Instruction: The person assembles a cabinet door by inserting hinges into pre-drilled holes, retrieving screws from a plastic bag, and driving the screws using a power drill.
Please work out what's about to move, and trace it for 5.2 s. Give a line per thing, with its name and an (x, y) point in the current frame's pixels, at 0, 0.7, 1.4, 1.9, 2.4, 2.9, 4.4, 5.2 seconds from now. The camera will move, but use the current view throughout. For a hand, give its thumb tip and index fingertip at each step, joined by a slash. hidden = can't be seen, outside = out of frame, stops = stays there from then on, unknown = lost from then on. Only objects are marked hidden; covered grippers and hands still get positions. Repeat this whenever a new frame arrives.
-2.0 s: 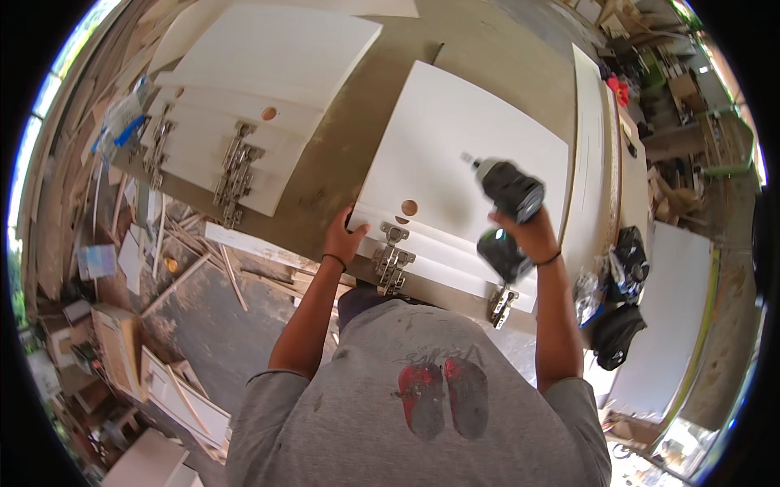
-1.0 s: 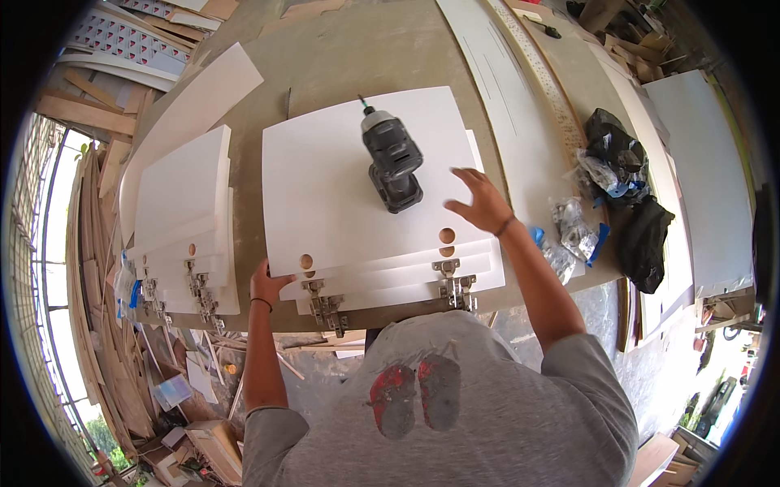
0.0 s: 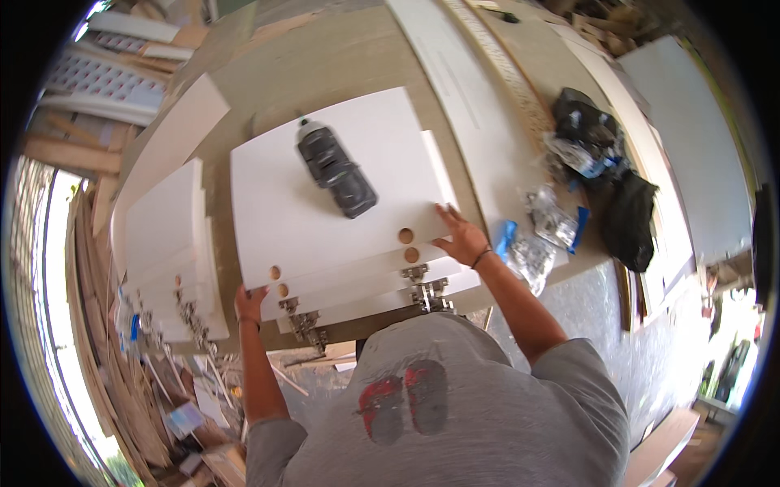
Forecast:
clear plastic bag with blue top: (525, 256) (525, 258) (461, 269) (397, 279) (397, 272) (417, 258) (375, 318) (360, 354)
left hand: (266, 287)/(255, 282) (297, 275)/(277, 263) (409, 286)/(398, 253) (383, 242)/(388, 249) (386, 257)/(395, 261) (376, 258)/(386, 260) (372, 256)/(381, 269) (375, 262)/(372, 258)
right hand: (435, 243)/(439, 204) (483, 265)/(497, 242) (462, 250)/(459, 250) (418, 255)/(410, 251) (444, 217)/(441, 214) (472, 208)/(461, 196) (389, 272)/(388, 269) (374, 263)/(388, 264)

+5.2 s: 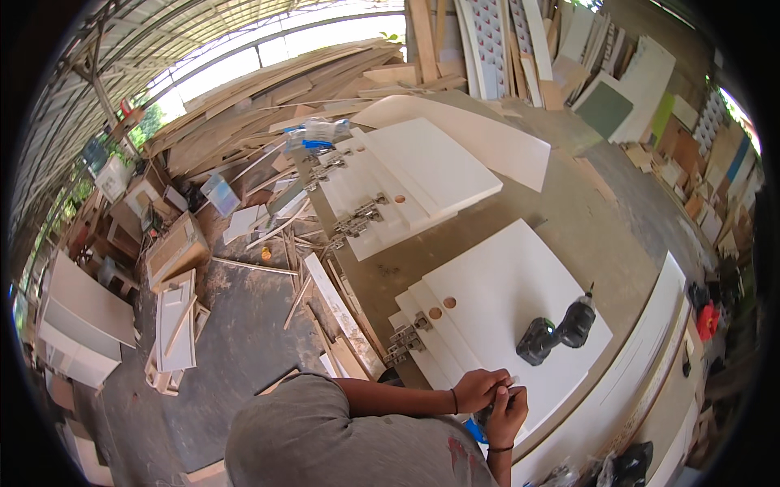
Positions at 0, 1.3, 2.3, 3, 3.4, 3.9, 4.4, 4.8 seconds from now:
clear plastic bag with blue top: (484, 416) (449, 396) (450, 394) (450, 373) (444, 395) (429, 385) (429, 362) (434, 362)
left hand: (506, 387)/(505, 383) (479, 379)/(474, 378) (480, 341)/(468, 357) (471, 312)/(464, 330) (485, 344)/(474, 355) (463, 337)/(452, 345) (460, 314)/(452, 323) (464, 320)/(452, 331)
right hand: (506, 387)/(504, 397) (439, 417)/(445, 418) (474, 415)/(474, 430) (470, 414)/(473, 428) (509, 410)/(501, 408) (439, 380)/(442, 376) (431, 356)/(443, 350) (438, 364)/(447, 360)

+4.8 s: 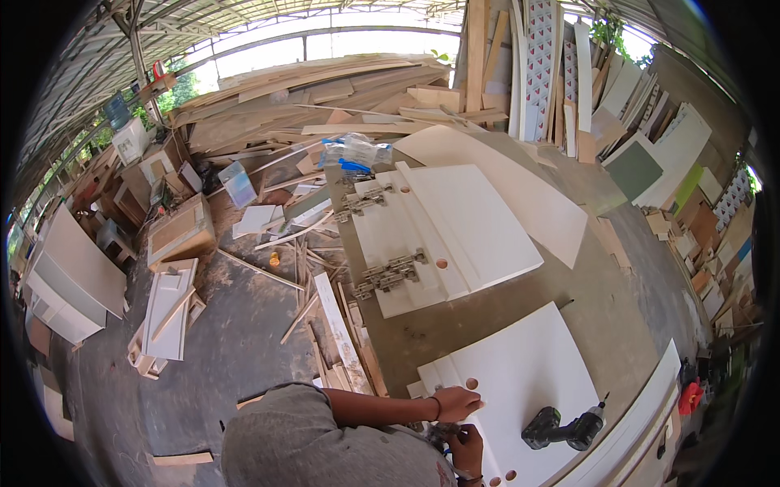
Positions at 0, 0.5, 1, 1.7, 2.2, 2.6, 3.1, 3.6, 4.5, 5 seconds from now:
clear plastic bag with blue top: (444, 435) (428, 421) (444, 416) (475, 379) (474, 377) (477, 377) (480, 384) (474, 392) (468, 391) (499, 448)
left hand: (482, 403)/(468, 409) (460, 406)/(445, 407) (443, 398)/(450, 399) (474, 367)/(486, 374) (473, 355)/(483, 367) (468, 351)/(480, 364) (476, 366)/(482, 378) (471, 373)/(479, 382) (463, 368)/(477, 377) (498, 427)/(504, 435)
right hand: (446, 437)/(455, 433) (436, 437)/(437, 431) (458, 424)/(455, 424) (478, 386)/(491, 386) (475, 385)/(484, 377) (484, 384)/(495, 380) (498, 383)/(507, 378) (488, 385)/(500, 384) (483, 389)/(495, 386) (514, 449)/(522, 447)

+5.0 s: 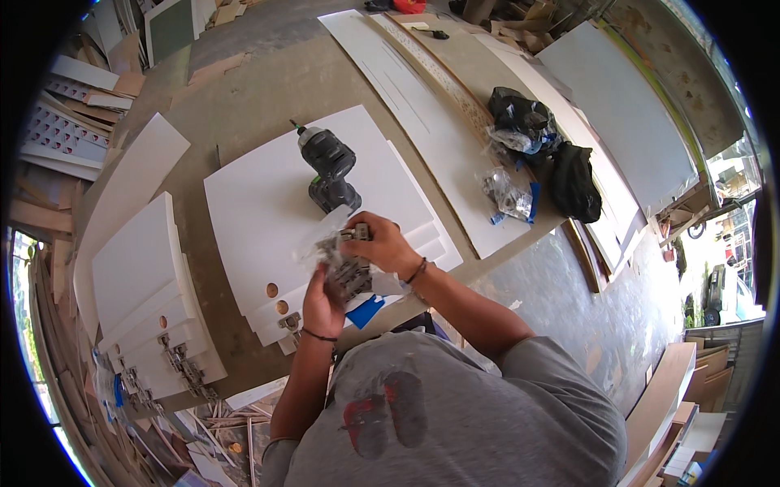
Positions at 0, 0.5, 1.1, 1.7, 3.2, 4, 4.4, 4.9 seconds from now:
white cabinet door panel: (305, 197) (305, 197) (305, 197) (305, 197) (304, 206) (286, 212) stops
white cabinet door panel: (299, 298) (299, 298) (299, 298) (299, 298) (342, 278) (324, 286) stops
clear plastic bag with blue top: (342, 268) (460, 203) (444, 203) (470, 163) (455, 178) stops
metal cabinet hinge: hidden hidden (513, 166) (512, 164) (249, 315) (239, 325) (248, 331) (270, 324)
metal cabinet hinge: hidden hidden (518, 177) (511, 176) (434, 243) (419, 254) (431, 255) (407, 263)
small metal hinge cover plates: hidden hidden (545, 150) (542, 150) (389, 218) stops
left hand: (319, 266)/(334, 253) (436, 192)/(444, 193) (428, 189)/(431, 194) (470, 171)/(455, 180) (258, 321)/(256, 316) (247, 329)/(246, 328) (257, 334)/(251, 338) (275, 326)/(280, 338)
right hand: (347, 247)/(349, 231) (483, 179)/(487, 176) (533, 162)/(537, 163) (533, 164)/(533, 162) (429, 235)/(427, 218) (414, 252)/(417, 226) (434, 240)/(434, 228) (426, 260)/(423, 258)

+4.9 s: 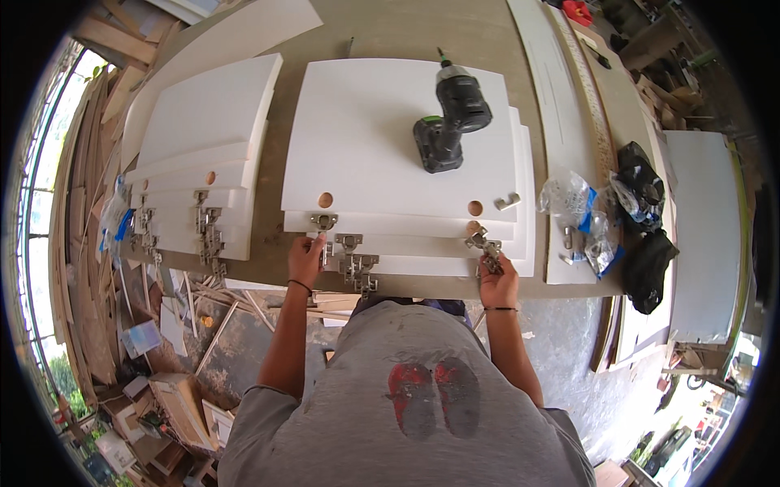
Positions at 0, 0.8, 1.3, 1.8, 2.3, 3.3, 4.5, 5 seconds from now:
left hand: (326, 236)/(323, 250) (323, 226)/(311, 242) (324, 224)/(309, 243) (324, 218)/(320, 198) (324, 215)/(323, 205) (327, 214)/(326, 208) (325, 214)/(320, 207) (324, 215)/(319, 207)
right hand: (503, 255)/(500, 252) (482, 254)/(483, 253) (485, 246)/(487, 246) (483, 226)/(486, 220) (478, 223)/(474, 209) (475, 223)/(476, 214) (477, 222)/(474, 216) (483, 219)/(476, 214)

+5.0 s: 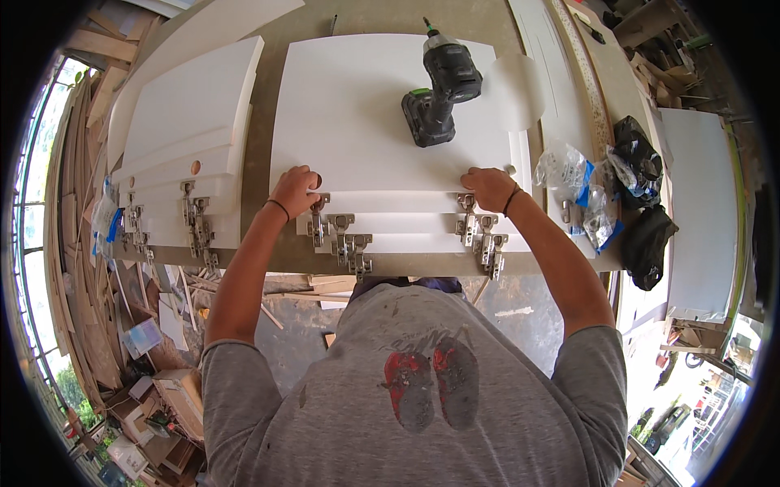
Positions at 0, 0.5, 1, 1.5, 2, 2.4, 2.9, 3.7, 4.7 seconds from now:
small packet of screws: hidden hidden hidden hidden hidden hidden (569, 213) (551, 209) (484, 222)
left hand: (313, 196)/(308, 188) (314, 196)/(309, 188) (317, 192)/(315, 188) (315, 194)/(313, 187) (315, 194)/(309, 187) (310, 196)/(305, 191) (303, 197)/(300, 187) (388, 202)/(384, 195) (481, 221)/(484, 226)
right hand: (477, 194)/(470, 188) (469, 196)/(470, 190) (471, 196)/(470, 187) (471, 195)/(470, 184) (490, 189)/(493, 184) (512, 226)/(515, 223) (563, 222)/(562, 217) (548, 213)/(555, 200) (492, 226)/(495, 225)

